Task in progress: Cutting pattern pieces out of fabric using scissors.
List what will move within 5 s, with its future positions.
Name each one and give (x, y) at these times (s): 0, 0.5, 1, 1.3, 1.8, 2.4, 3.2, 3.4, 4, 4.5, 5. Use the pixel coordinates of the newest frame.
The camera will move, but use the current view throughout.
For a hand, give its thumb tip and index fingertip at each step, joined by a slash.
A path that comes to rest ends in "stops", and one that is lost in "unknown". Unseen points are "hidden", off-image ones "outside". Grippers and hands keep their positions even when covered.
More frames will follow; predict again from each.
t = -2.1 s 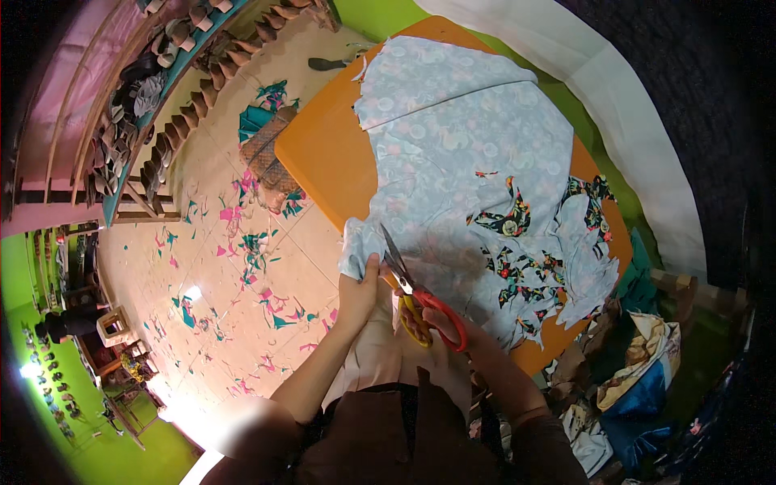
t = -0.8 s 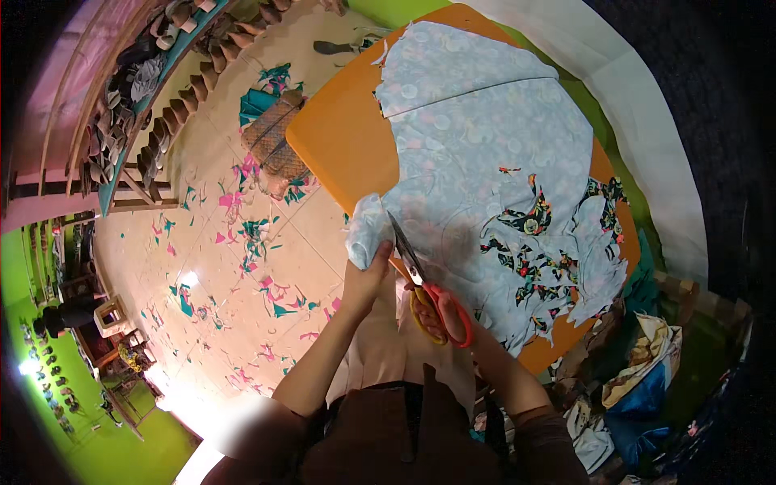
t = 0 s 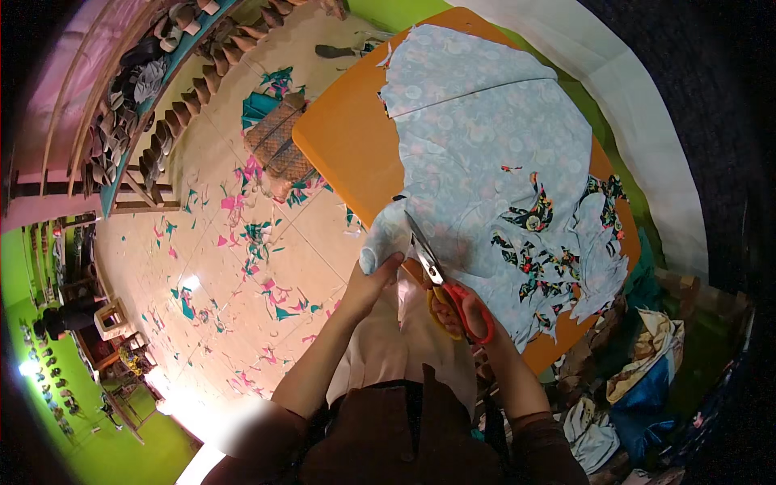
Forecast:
scissors with red and yellow handles: (436, 278) (443, 268) (439, 273) (436, 271) (435, 269) (426, 262) (436, 265) (436, 263) (445, 260) (474, 238) (499, 206)
light blue floral fabric: (493, 188) (496, 188) (497, 186) (495, 185) (495, 184) (496, 183) (497, 183) (496, 184) (500, 186) (509, 176) (511, 165)
left hand: (400, 255)/(396, 260) (409, 249)/(406, 241) (395, 225)/(397, 214) (388, 238)/(392, 227) (394, 234)/(385, 218) (400, 237)/(394, 232) (397, 241)/(391, 234) (405, 245)/(399, 242) (411, 253)/(404, 249) (421, 231)/(415, 218) (410, 178)/(409, 163)
right hand: (475, 297)/(426, 287) (477, 297)/(426, 271) (445, 306)/(427, 263) (455, 302)/(427, 269) (453, 299)/(424, 273) (451, 281)/(415, 269) (470, 280)/(425, 283) (477, 277)/(426, 279) (490, 265)/(430, 270) (527, 245)/(453, 250) (544, 235)/(468, 213)

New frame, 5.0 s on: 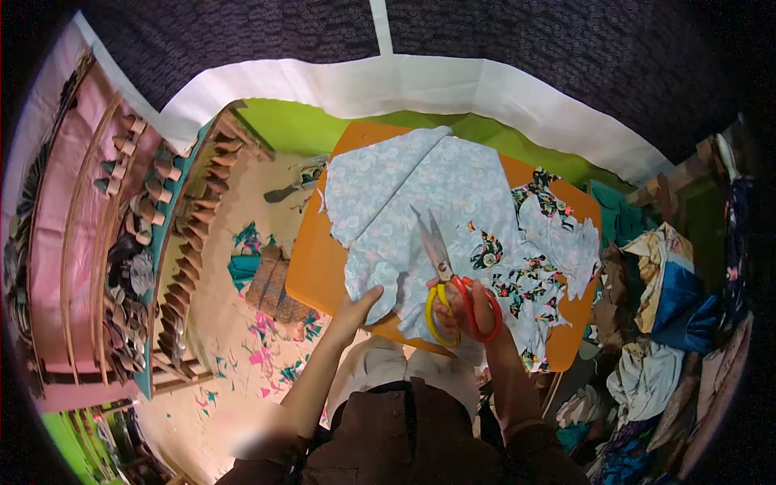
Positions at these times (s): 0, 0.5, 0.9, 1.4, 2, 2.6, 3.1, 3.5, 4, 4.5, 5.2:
scissors with red and yellow handles: (445, 274) (447, 276) (465, 260) (515, 227) (577, 255) (603, 266) (603, 284) (575, 320) (582, 314) (587, 322) (586, 310)
light blue floral fabric: (444, 234) (442, 230) (439, 237) (458, 240) (490, 242) (513, 266) (530, 270) (543, 270) (534, 271) (535, 271) (530, 266)
left hand: (379, 288)/(375, 276) (386, 261)/(390, 258) (403, 288)/(405, 306) (451, 249)/(458, 255) (529, 260)/(532, 263) (572, 290)/(567, 274) (580, 283)/(573, 272) (592, 266)/(585, 251) (590, 275)/(582, 261) (591, 275)/(582, 262) (594, 276)/(587, 255)
right hand: (485, 273)/(429, 290) (445, 287)/(432, 286) (434, 282)/(449, 256) (485, 243)/(495, 222) (557, 273)/(559, 249) (574, 293)/(587, 258) (583, 312)/(589, 273) (588, 326)/(561, 309) (595, 340)/(561, 307) (594, 343)/(565, 320) (592, 331)/(566, 313)

